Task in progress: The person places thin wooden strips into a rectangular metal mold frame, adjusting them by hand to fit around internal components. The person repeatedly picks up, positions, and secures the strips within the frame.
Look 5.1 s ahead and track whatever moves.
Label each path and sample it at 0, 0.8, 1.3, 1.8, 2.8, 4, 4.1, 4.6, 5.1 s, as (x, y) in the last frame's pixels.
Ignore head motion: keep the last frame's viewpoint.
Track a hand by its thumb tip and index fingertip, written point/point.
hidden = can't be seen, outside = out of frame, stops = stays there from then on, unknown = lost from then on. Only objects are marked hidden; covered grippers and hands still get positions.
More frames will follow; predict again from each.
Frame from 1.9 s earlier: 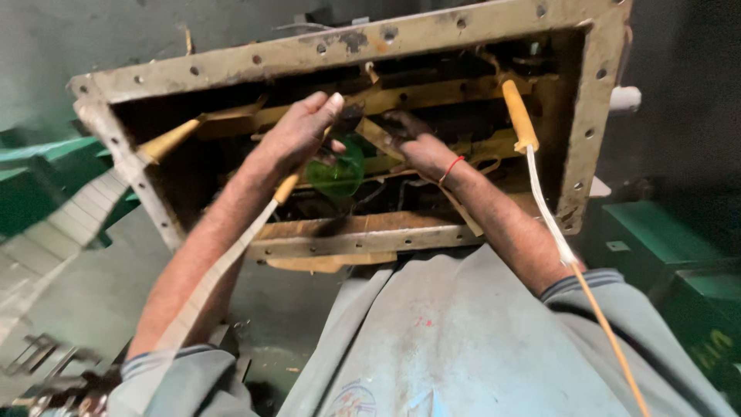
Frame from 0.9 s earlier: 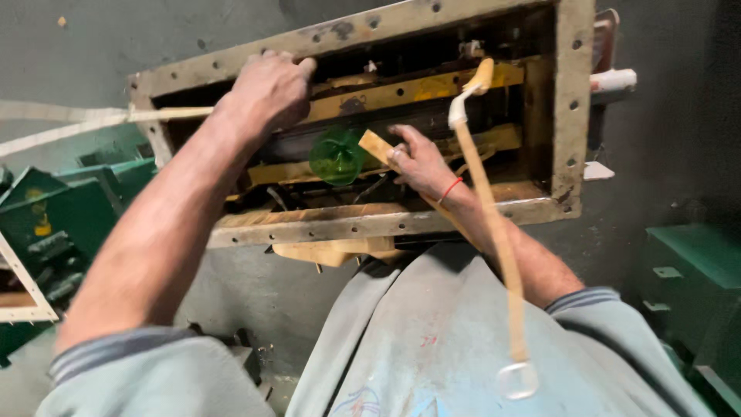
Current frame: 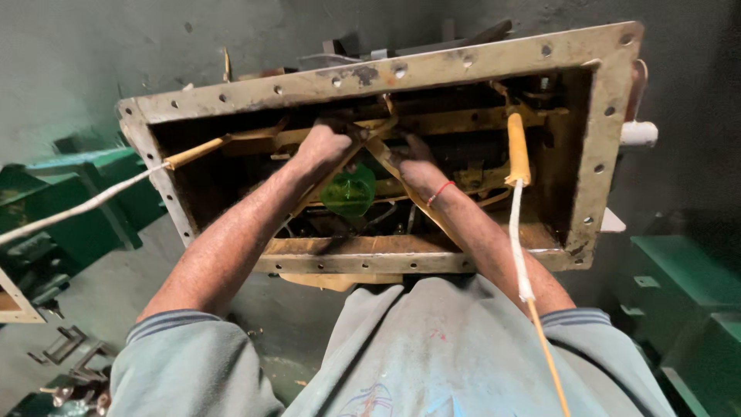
tan paper insulation strip: (405, 185) (399, 200) (400, 205) (397, 200) (393, 169) (398, 177) (391, 140) (363, 102) (345, 113)
white lead wire with tan sleeve: (299, 208) (295, 206) (294, 213) (358, 134) (301, 214) (317, 232) (329, 235) (329, 235) (320, 236)
left hand: (360, 134)/(360, 142) (350, 137)/(342, 138) (355, 130)/(349, 127) (356, 145)/(350, 139) (350, 136)/(347, 129) (361, 162)/(362, 153) (365, 156)/(366, 149) (366, 134)/(362, 135) (362, 129)/(365, 121)
right hand: (385, 152)/(389, 129) (370, 148)/(367, 139) (369, 158)/(376, 134) (373, 159)/(386, 134) (393, 164)/(400, 144) (385, 155)/(400, 126) (382, 152)/(397, 122) (395, 146)/(388, 145) (358, 152)/(366, 122)

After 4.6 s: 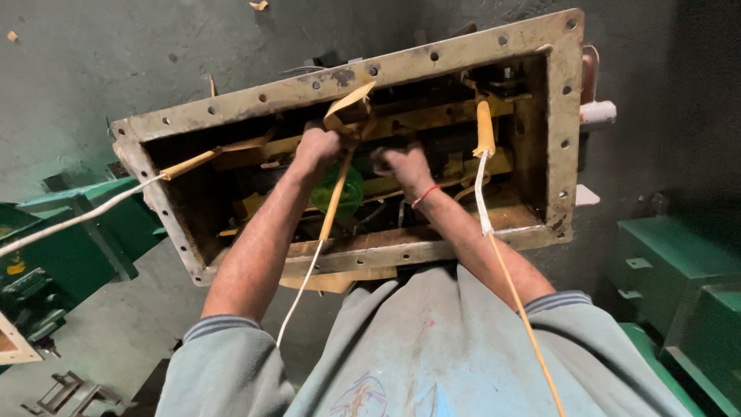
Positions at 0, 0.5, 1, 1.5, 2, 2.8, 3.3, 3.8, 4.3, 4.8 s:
tan paper insulation strip: (345, 107) (329, 119) (334, 116) (334, 122) (334, 130) (363, 172) (335, 136) (315, 109) (329, 113) (320, 124)
white lead wire with tan sleeve: (323, 236) (314, 237) (306, 239) (300, 235) (235, 206) (251, 181) (258, 191) (218, 263) (222, 255) (244, 216)
left hand: (350, 136)/(347, 138) (346, 132)/(349, 125) (343, 137)/(350, 135) (323, 128)/(319, 136) (317, 165)/(315, 159) (331, 161)/(329, 149) (336, 137)/(324, 137) (326, 122)/(319, 128) (320, 124)/(317, 121) (313, 143)/(301, 133)
right hand: (378, 145)/(373, 145) (344, 153)/(349, 125) (348, 148)/(372, 97) (342, 146)/(365, 89) (342, 149)/(342, 142) (355, 142)/(365, 108) (366, 137)/(373, 91) (345, 136)/(345, 102) (346, 135)/(330, 99) (348, 144)/(320, 102)

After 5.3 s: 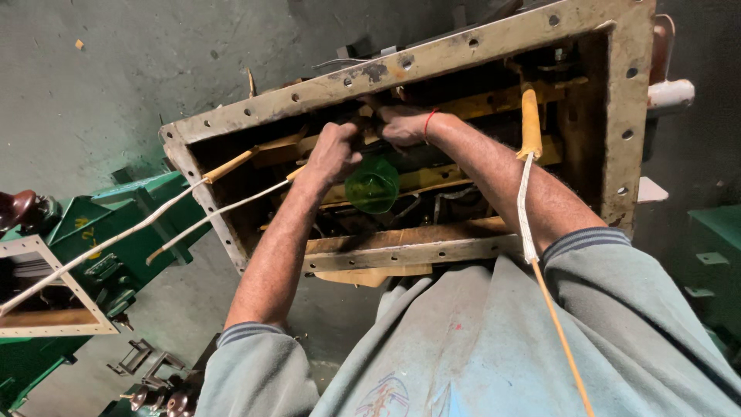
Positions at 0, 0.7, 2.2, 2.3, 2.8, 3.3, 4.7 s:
tan paper insulation strip: (366, 114) (380, 126) (355, 107) (355, 109) (354, 110) (348, 114) (375, 130)
white lead wire with tan sleeve: (288, 180) (289, 173) (287, 190) (283, 194) (279, 204) (284, 207) (285, 172)
left hand: (356, 156)/(351, 138) (355, 133)/(362, 134) (360, 116)/(350, 120) (364, 121)/(350, 124) (359, 121)/(349, 120) (357, 116)/(348, 106) (356, 133)/(346, 129)
right hand: (389, 135)/(371, 111) (380, 137)/(397, 112) (379, 133)/(376, 118) (373, 130)/(370, 122) (372, 127)/(361, 122) (374, 131)/(353, 116) (374, 137)/(369, 145)

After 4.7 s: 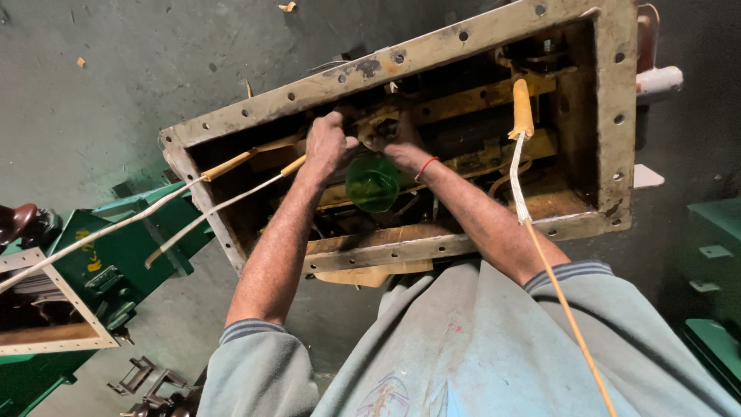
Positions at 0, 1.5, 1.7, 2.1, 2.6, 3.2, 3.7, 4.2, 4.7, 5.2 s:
tan paper insulation strip: (370, 130) (353, 108) (353, 107) (358, 110) (380, 123) (378, 131) (377, 126) (379, 119) (372, 126) (375, 121)
left hand: (352, 133)/(342, 130) (352, 131)/(335, 123) (348, 139)/(342, 127) (362, 153)/(359, 137) (364, 145)/(357, 139) (367, 139)/(352, 129) (360, 139)/(358, 135) (365, 137)/(353, 130) (358, 123)/(341, 103) (357, 118)/(336, 99)
right hand: (370, 137)/(365, 145) (365, 119)/(381, 74) (363, 120)/(385, 72) (364, 116)/(385, 70) (404, 106)/(430, 75) (372, 120)/(373, 116) (374, 111)/(370, 110) (370, 131)/(367, 115) (367, 141)/(360, 131) (379, 142)/(372, 125)

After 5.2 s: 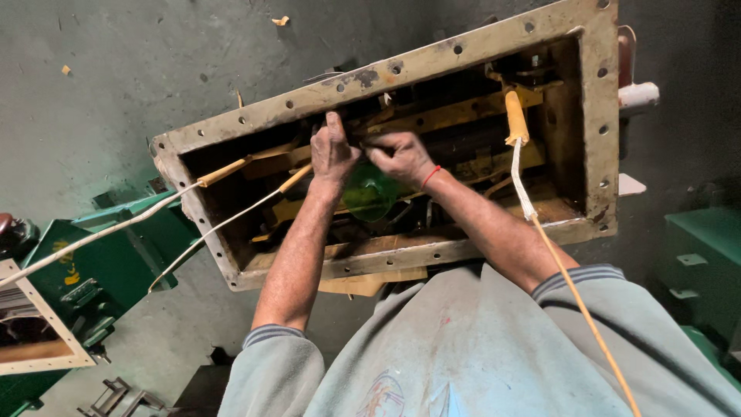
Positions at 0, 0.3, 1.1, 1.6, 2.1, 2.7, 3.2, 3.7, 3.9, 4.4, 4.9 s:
white lead wire with tan sleeve: (280, 190) (280, 193) (281, 191) (290, 200) (285, 198) (290, 203) (280, 221) (270, 224) (284, 198) (284, 193) (252, 204)
left hand: (351, 130)/(332, 110) (349, 133)/(333, 105) (350, 138)/(334, 114) (348, 134)/(329, 111) (350, 128)/(333, 109) (350, 145)/(345, 138) (353, 137)/(357, 122) (358, 128)/(359, 114) (362, 117)/(349, 97) (356, 142)/(346, 139) (356, 150)/(348, 157)
right hand: (373, 153)/(366, 137) (365, 151)/(355, 139) (369, 157)/(357, 139) (380, 163)/(363, 143) (378, 169)/(359, 142) (371, 149)/(373, 124) (371, 140)/(370, 106) (384, 141)/(363, 138) (373, 139)/(369, 136) (387, 133)/(372, 99) (391, 129)/(379, 93)

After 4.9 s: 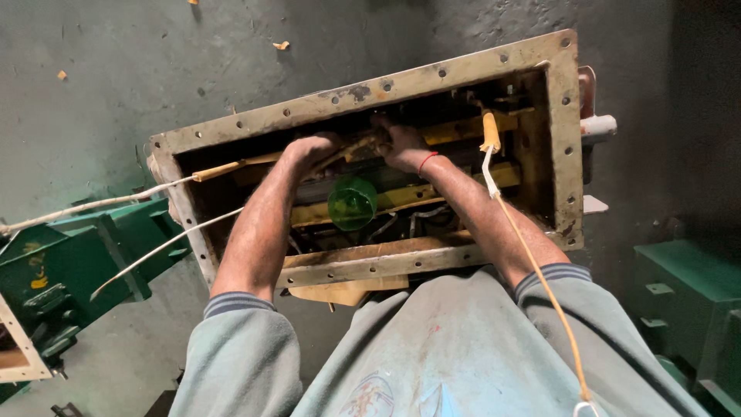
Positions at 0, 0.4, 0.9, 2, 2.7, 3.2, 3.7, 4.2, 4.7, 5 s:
tan paper insulation strip: (362, 142) (367, 144) (353, 141) (351, 148) (357, 133) stops
white lead wire with tan sleeve: (241, 210) (268, 196) (256, 184) (290, 154) (339, 126) (322, 103) (330, 98) stops
left hand: (345, 164)/(337, 171) (352, 150)/(347, 155) (322, 144)/(305, 143) (347, 158)/(339, 144) (359, 130)/(356, 132) (353, 127)/(352, 127) (352, 126)/(356, 128) (277, 258)/(278, 251) (350, 306)/(349, 300) (380, 291)/(381, 283)
right hand: (379, 147)/(370, 114) (375, 142)/(367, 134) (356, 153)/(344, 122) (355, 147)/(357, 144) (349, 120)/(348, 132) (365, 128)/(355, 96) (455, 180)/(467, 146) (467, 252)/(468, 239) (408, 268)/(422, 254) (401, 245)/(416, 227)

